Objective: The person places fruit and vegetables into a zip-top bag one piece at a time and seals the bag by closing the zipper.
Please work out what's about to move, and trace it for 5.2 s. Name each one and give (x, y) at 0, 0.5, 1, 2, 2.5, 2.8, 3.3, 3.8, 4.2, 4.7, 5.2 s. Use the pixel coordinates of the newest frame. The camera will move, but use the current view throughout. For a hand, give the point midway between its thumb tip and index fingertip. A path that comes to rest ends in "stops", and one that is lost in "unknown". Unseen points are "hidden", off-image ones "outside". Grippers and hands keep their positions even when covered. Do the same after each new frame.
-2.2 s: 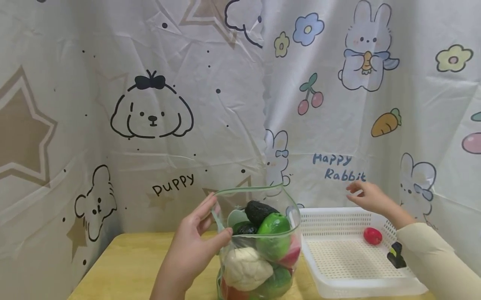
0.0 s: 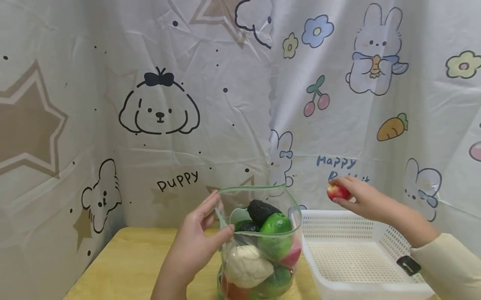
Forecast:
clear zip-top bag with green zipper: (259, 246) (260, 246) (258, 246) (260, 247) (261, 246) (255, 248) (259, 253) (263, 256) (266, 260) (271, 281) (279, 287)
small red apple: (338, 192) (284, 183) (259, 184) (248, 231) (248, 231) (248, 231) (251, 237) (245, 228) (254, 237) (270, 259) (270, 252)
left hand: (223, 207) (223, 207) (223, 206) (230, 206) (234, 211) (218, 214) (229, 227) (211, 209) (222, 213) (237, 238) (235, 255)
right hand: (323, 194) (274, 186) (252, 188) (275, 188) (292, 196) (291, 196) (289, 207) (317, 202) (302, 209) (257, 236) (243, 253)

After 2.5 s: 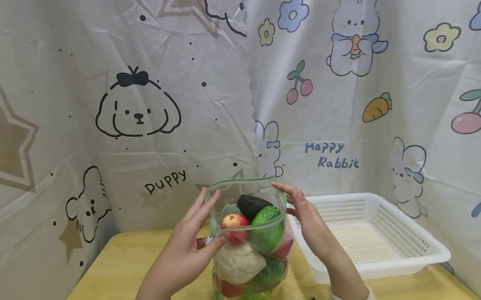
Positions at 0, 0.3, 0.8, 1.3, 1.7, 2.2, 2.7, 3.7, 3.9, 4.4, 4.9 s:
clear zip-top bag with green zipper: (249, 240) (244, 243) (247, 247) (252, 250) (252, 254) (256, 275) (263, 281) (257, 266) (259, 266) (252, 257) (246, 252)
small red apple: (235, 227) (235, 227) (232, 234) (226, 225) (229, 234) (246, 256) (247, 248) (248, 236) (249, 235) (226, 225) (218, 218)
left hand: (219, 207) (203, 212) (213, 225) (195, 208) (206, 211) (221, 236) (218, 253) (212, 218) (213, 216) (191, 213) (186, 204)
right hand: (277, 187) (276, 186) (275, 198) (303, 189) (284, 199) (241, 231) (224, 251) (258, 214) (265, 215) (304, 207) (295, 195)

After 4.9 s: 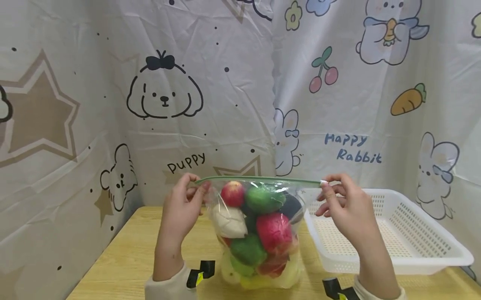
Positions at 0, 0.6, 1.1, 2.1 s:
clear zip-top bag with green zipper: (257, 231) (258, 221) (258, 217) hidden
small red apple: (233, 194) (238, 177) (238, 173) hidden
left hand: (204, 182) (222, 191) (229, 196) unknown
right hand: (310, 182) (280, 209) (273, 197) unknown

